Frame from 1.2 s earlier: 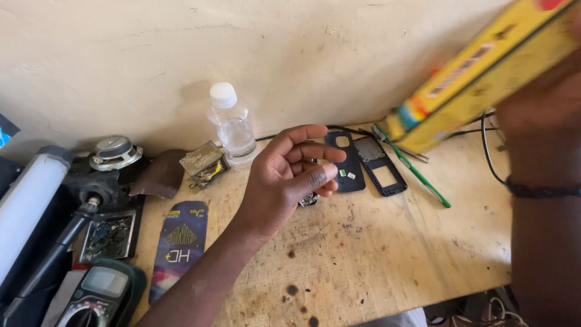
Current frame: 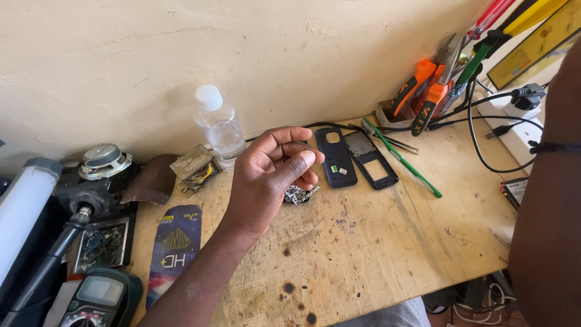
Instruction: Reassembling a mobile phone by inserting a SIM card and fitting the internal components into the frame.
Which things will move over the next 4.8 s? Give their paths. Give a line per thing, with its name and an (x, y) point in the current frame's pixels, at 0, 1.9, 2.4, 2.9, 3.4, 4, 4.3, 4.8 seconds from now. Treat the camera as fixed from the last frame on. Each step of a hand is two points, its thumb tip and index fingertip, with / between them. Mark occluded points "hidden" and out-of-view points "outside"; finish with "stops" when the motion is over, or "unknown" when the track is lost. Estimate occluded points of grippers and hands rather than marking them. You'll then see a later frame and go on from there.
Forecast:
left hand: (308, 156)/(310, 138) (306, 146)/(310, 138) (302, 144)/(312, 141) (295, 139)/(302, 144) (279, 158)/(279, 158) (285, 182)/(284, 192) (285, 173)/(286, 181) (283, 183)/(294, 181)

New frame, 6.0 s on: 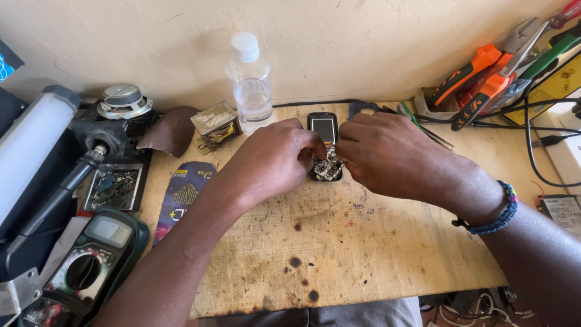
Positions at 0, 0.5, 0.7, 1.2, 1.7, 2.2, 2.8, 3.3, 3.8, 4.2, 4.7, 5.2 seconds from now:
silver keypad membrane: (329, 165) (328, 156) (327, 151) (333, 133) (340, 115) (335, 109) (338, 164) (325, 161) stops
left hand: (311, 153)/(325, 156) (344, 148)/(335, 148) (341, 145)/(334, 146) (337, 138)/(326, 147) (328, 116)/(326, 114) (319, 111)/(320, 110) (323, 130)/(326, 132) (313, 144)/(316, 142) (312, 140)/(315, 145) (309, 139)/(314, 144) (311, 141)/(315, 146) (316, 146)/(317, 150)
right hand: (346, 158)/(349, 156) (364, 134)/(365, 142) (367, 131)/(370, 140) (366, 129)/(370, 138) (360, 119)/(358, 111) (355, 113)/(354, 114) (361, 155)/(359, 157) (339, 149)/(342, 148) (338, 152)/(342, 152) stops

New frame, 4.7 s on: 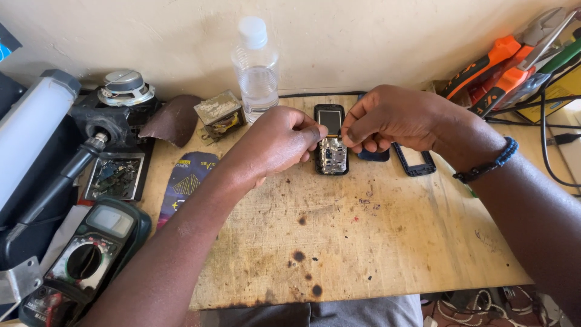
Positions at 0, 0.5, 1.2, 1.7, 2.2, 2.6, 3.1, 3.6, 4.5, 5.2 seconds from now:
left hand: (317, 133)/(321, 138) (323, 138)/(323, 142) (319, 136)/(320, 137) (321, 139)/(318, 138) (311, 140)/(316, 138) (309, 141)/(314, 139) (316, 142)/(316, 141) (319, 144)/(316, 143) (319, 145)/(316, 143) (315, 141)/(315, 140)

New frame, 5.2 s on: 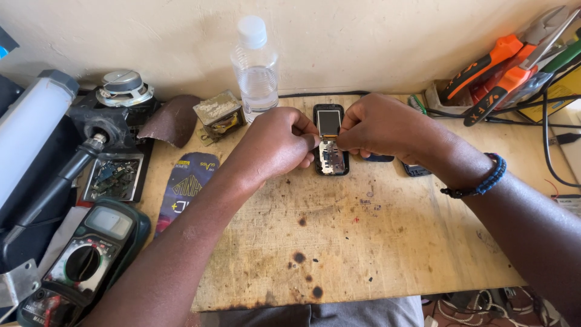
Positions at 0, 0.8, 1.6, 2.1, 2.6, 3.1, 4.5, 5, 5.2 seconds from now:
black phone body with screen: (330, 139) (330, 139) (330, 139) (329, 134) (333, 113) (327, 107) (320, 98) stops
silver keypad membrane: (331, 157) (332, 158) (332, 157) (329, 154) (333, 136) (327, 131) (321, 123) stops
left hand: (316, 141)/(315, 140) (320, 147)/(318, 142) (307, 137)/(312, 140) (310, 132)/(311, 137) (322, 111)/(327, 108) (322, 127)/(336, 105) (312, 122)/(332, 95) (314, 118)/(332, 94) (313, 118)/(329, 92)
right hand: (337, 145)/(344, 146) (342, 146)/(345, 148) (352, 131)/(351, 130) (352, 122)/(341, 113) (355, 106)/(343, 97) (351, 99)/(339, 92) (338, 116)/(337, 95) (335, 114)/(334, 99) (338, 106)/(337, 95)

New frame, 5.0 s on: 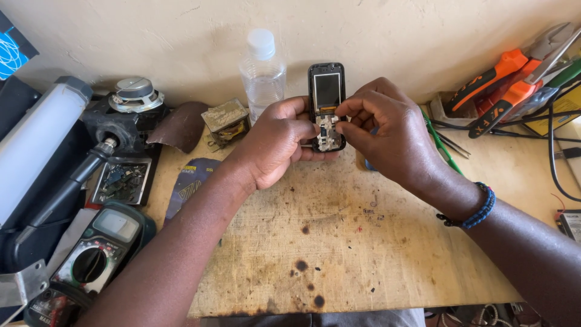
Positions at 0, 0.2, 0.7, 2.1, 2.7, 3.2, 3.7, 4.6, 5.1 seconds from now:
black metal tweezers: (451, 144) (451, 144) (451, 144) (398, 69) (390, 77) (386, 80) (385, 81) (381, 84) (381, 85)
right hand: (343, 125)/(342, 110) (346, 117)/(345, 107) (469, 117)/(468, 134) (376, 82)/(376, 85) (370, 84)/(372, 88) (368, 88)/(370, 89) (367, 89)/(372, 90) (365, 93)/(372, 89) (364, 94)/(373, 88)

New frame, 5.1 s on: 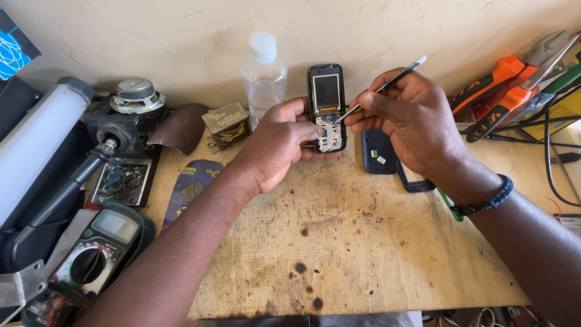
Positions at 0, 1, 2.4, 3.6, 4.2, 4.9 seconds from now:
black metal tweezers: (381, 89) (380, 90) (400, 80) (360, 104) stops
right hand: (365, 98)/(373, 92) (363, 97)/(371, 95) (380, 86)/(385, 84) (338, 116)/(348, 122) stops

